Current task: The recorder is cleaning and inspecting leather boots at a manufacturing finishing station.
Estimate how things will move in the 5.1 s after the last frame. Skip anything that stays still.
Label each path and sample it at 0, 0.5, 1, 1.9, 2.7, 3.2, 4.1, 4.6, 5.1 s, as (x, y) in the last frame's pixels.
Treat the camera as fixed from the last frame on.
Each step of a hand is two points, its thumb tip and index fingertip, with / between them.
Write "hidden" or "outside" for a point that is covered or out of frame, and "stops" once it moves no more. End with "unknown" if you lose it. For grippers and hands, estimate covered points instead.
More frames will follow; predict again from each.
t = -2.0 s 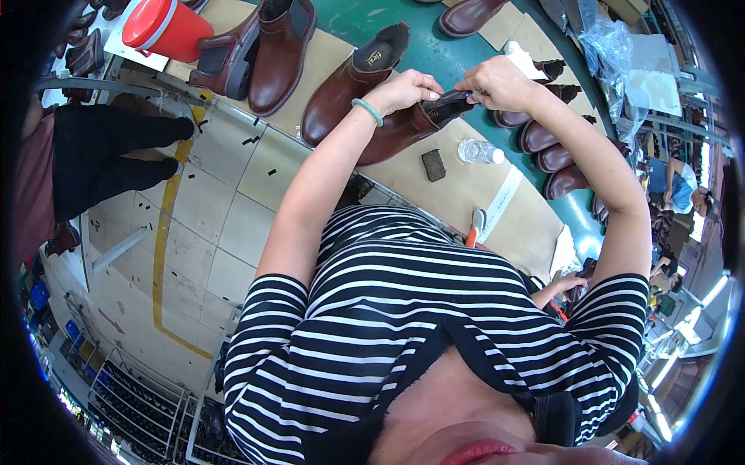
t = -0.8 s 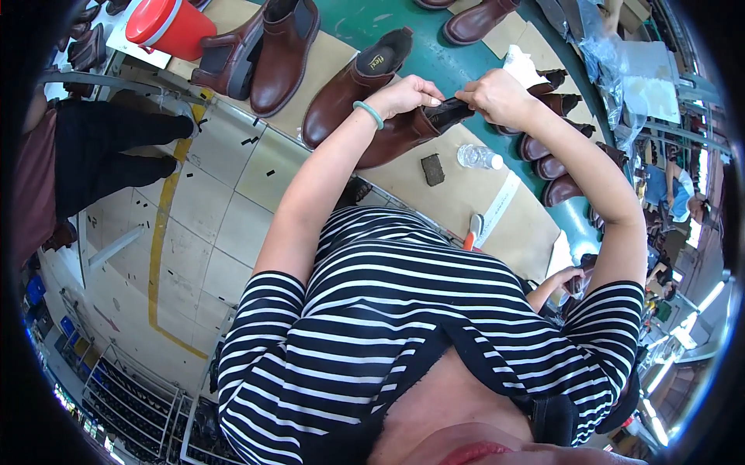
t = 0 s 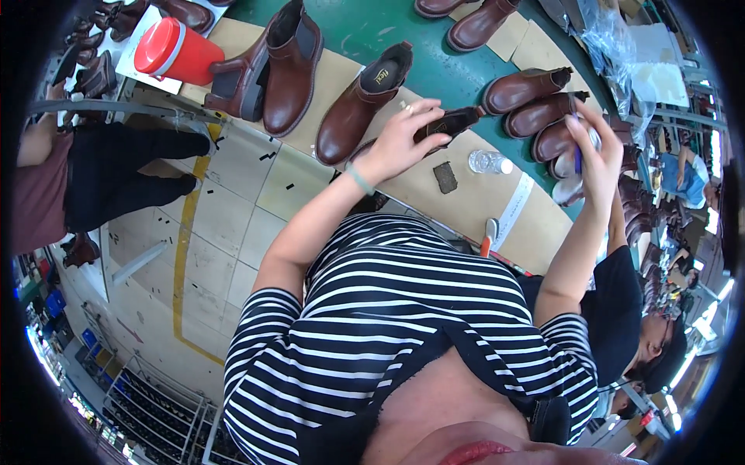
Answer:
brown leather ankle boot: (428, 133) (411, 145) (411, 145) (411, 145) (411, 145) (421, 123) (423, 135) (427, 134) (428, 137)
brown leather ankle boot: (361, 107) (361, 107) (361, 107) (361, 107) (362, 105) (372, 96) (347, 102) (344, 107) (349, 117)
purple thread snips: (579, 153) (479, 206) (472, 201) stops
white cleaning cloth: (579, 145) (457, 249) (467, 246) (465, 238) (437, 229) (415, 191) (429, 203) (429, 217) (427, 215)
left hand: (444, 134)/(443, 118) (335, 74)/(332, 68) (322, 108)/(321, 92) (328, 76)/(330, 81) (345, 145)/(324, 109) (342, 125)/(338, 114) (333, 146)/(308, 130) (332, 149)/(307, 132) (348, 87)/(344, 81)
right hand: (570, 126)/(572, 112) (473, 201)/(482, 206) (485, 206)/(487, 199) (463, 191)/(460, 185) (413, 185)/(414, 172) (406, 159)/(406, 162) (414, 171)/(426, 173) (431, 175)/(432, 174) (423, 188)/(421, 183)

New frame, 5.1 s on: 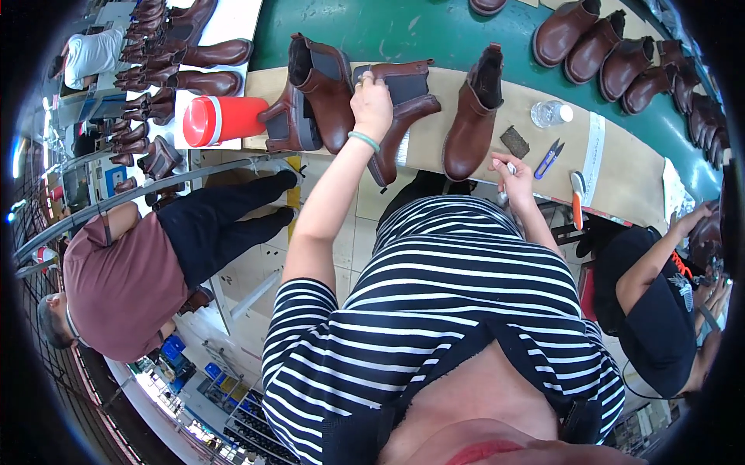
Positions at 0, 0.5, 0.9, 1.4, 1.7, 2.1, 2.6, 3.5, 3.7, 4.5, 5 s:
brown leather ankle boot: (473, 116) (473, 116) (473, 116) (473, 116) (473, 116) (473, 116) (473, 116) (488, 117) (497, 120) (486, 117) (476, 111)
brown leather ankle boot: (399, 116) (397, 116) (393, 112) (382, 103) (388, 99) (389, 97) (393, 98) (392, 94) (392, 96) (414, 111) (425, 101)
white cleaning cloth: (506, 186) (543, 188) (488, 157) (450, 160) (418, 139) (543, 206) (517, 176) (523, 169) (532, 178) (527, 160) (502, 129)
dark rubber cleaning block: (514, 142) (513, 139) (458, 145) (404, 108) (405, 125) (523, 157) (515, 139) stops
left hand: (386, 90)/(380, 85) (378, 85)/(374, 80) (378, 160)/(355, 124) (392, 158)/(356, 113) (394, 159)/(360, 113) (397, 143)/(362, 101) (391, 151)/(352, 115) (375, 125)/(393, 122) (373, 125)/(391, 124) (384, 138)/(383, 126) (392, 100)/(393, 90)
right hand: (495, 160)/(492, 155) (514, 150)/(527, 139) (463, 159)/(468, 139) (406, 117)/(412, 104) (415, 141)/(419, 133) (520, 165)/(528, 157) (502, 141)/(508, 124) (513, 123)/(518, 123) (535, 129)/(538, 127) (512, 130)/(516, 119) (493, 121)/(494, 105)

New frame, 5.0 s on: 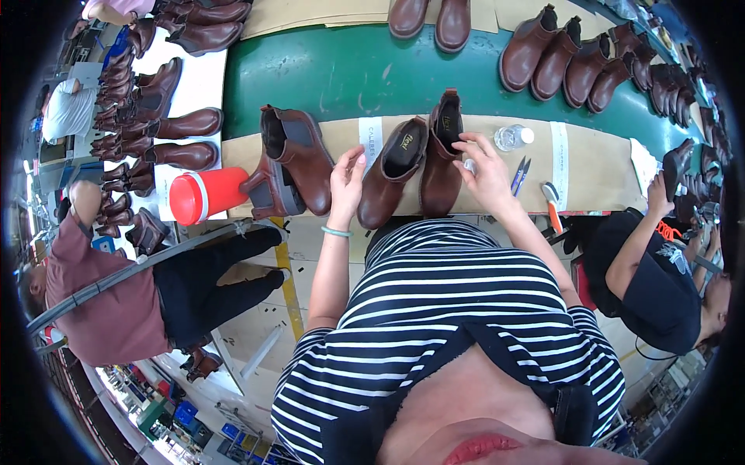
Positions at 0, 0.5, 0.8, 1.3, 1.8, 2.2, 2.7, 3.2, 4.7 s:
brown leather ankle boot: (442, 157) (443, 155) (445, 156) (449, 154) (457, 156) (450, 142) stops
brown leather ankle boot: (391, 172) (391, 172) (391, 172) (391, 172) (391, 172) (391, 172) (402, 145) (402, 170) (412, 146)
white cleaning cloth: (469, 169) (486, 157) (497, 150) (511, 168) (508, 165) (533, 168) (465, 184) (415, 195) (489, 183)
left hand: (364, 159)/(363, 148) (433, 108)/(429, 84) (449, 107)/(446, 98) (439, 156)/(440, 154) (451, 164)/(455, 159) (412, 112)/(409, 107) (393, 140)/(381, 114) (379, 144)/(358, 119) (471, 6)/outside
right hand: (460, 163)/(458, 148) (488, 117)/(481, 107) (488, 107)/(485, 99) (480, 142)/(477, 137) (475, 157)/(473, 151) (504, 141)/(502, 138) (431, 148)/(431, 147) (385, 152)/(389, 146) (420, 180)/(429, 163)

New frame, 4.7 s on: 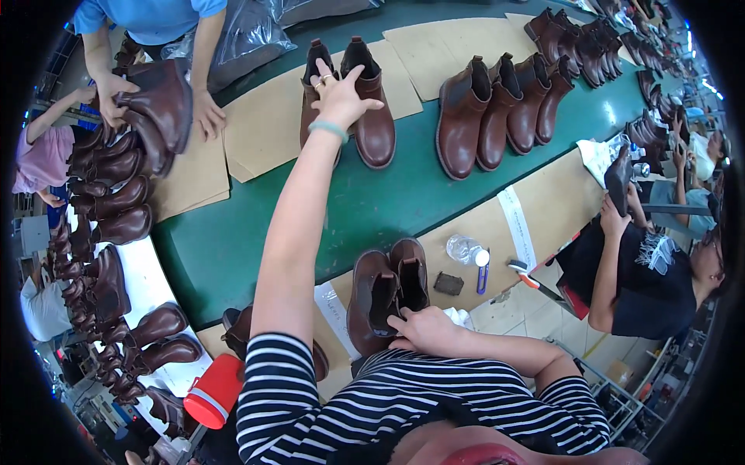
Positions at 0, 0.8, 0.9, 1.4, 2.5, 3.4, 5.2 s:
brown leather ankle boot: (409, 279) (416, 163) (416, 147) (420, 121) (411, 131) stops
brown leather ankle boot: (372, 302) (380, 177) (385, 160) (400, 160) (399, 172) (399, 172) hidden
white cleaning cloth: (458, 319) (455, 159) (457, 159) (463, 221) (490, 285) (488, 269) (371, 299)
small clear bottle with white cap: (466, 250) (466, 250) (466, 250) (466, 250) (464, 248) (475, 236) (434, 285)
brown leather ankle boot: (318, 99) (194, 210) (205, 230) (324, 309) (300, 302) stops
brown leather ankle boot: (371, 107) (225, 167) (237, 192) (363, 319) (357, 320) (357, 320) (348, 327)
left hand: (376, 106)/(359, 69) (200, 167)/(170, 173) (211, 209)/(182, 218) (346, 326)/(330, 320) (470, 259)/(452, 223) (498, 248)/(499, 229) (336, 277)/(331, 276)
right hand: (395, 345)/(396, 323) (386, 179)/(402, 162) (389, 159)/(402, 145) (429, 191)/(434, 174) (487, 255)/(488, 249) (512, 228)/(497, 232) (344, 271)/(350, 265)

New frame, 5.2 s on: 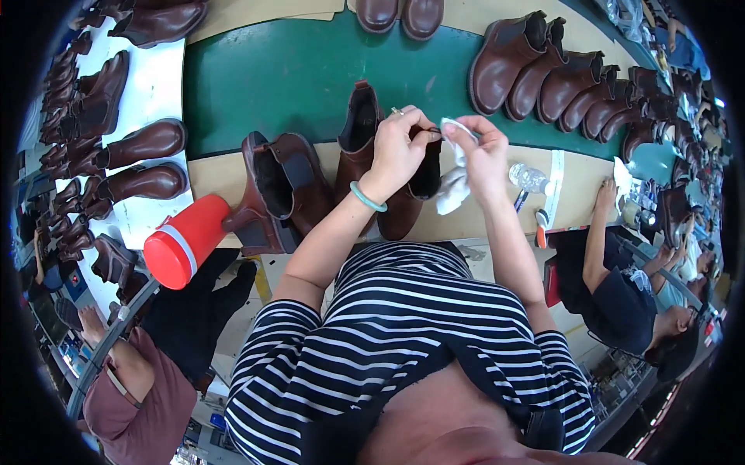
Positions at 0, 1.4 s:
white cleaning cloth: (455, 169) (471, 123)
brown leather ankle boot: (356, 142) (364, 168)
left hand: (428, 132)/(425, 128) (375, 98)/(370, 85)
right hand: (443, 128)/(448, 126) (439, 89)/(441, 87)

